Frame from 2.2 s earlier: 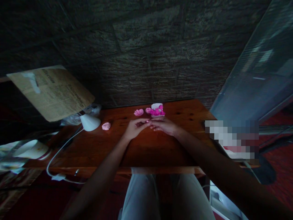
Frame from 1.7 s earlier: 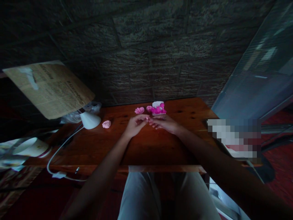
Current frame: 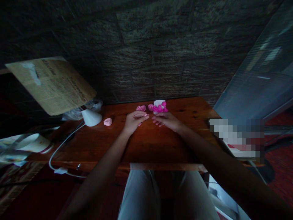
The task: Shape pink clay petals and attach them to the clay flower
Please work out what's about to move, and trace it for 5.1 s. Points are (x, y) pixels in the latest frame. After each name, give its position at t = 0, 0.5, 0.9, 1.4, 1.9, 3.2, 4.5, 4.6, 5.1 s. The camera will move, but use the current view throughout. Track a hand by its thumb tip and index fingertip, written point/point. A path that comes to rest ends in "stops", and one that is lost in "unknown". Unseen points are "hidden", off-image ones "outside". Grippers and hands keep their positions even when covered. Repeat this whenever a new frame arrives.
small pink clay petal: (146, 115) (146, 115) (145, 115) (145, 115) (145, 115) (149, 119) stops
left hand: (149, 117)/(146, 115) (148, 115)/(149, 114) (146, 115)/(145, 116) (147, 115)/(148, 111) (148, 118)/(144, 114) (153, 122)/(152, 113) (151, 119)/(152, 122) stops

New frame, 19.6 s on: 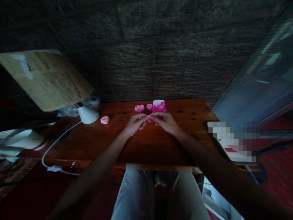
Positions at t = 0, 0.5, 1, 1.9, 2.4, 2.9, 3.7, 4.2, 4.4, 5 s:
left hand: (151, 117)/(150, 120) (151, 115)/(149, 118) stops

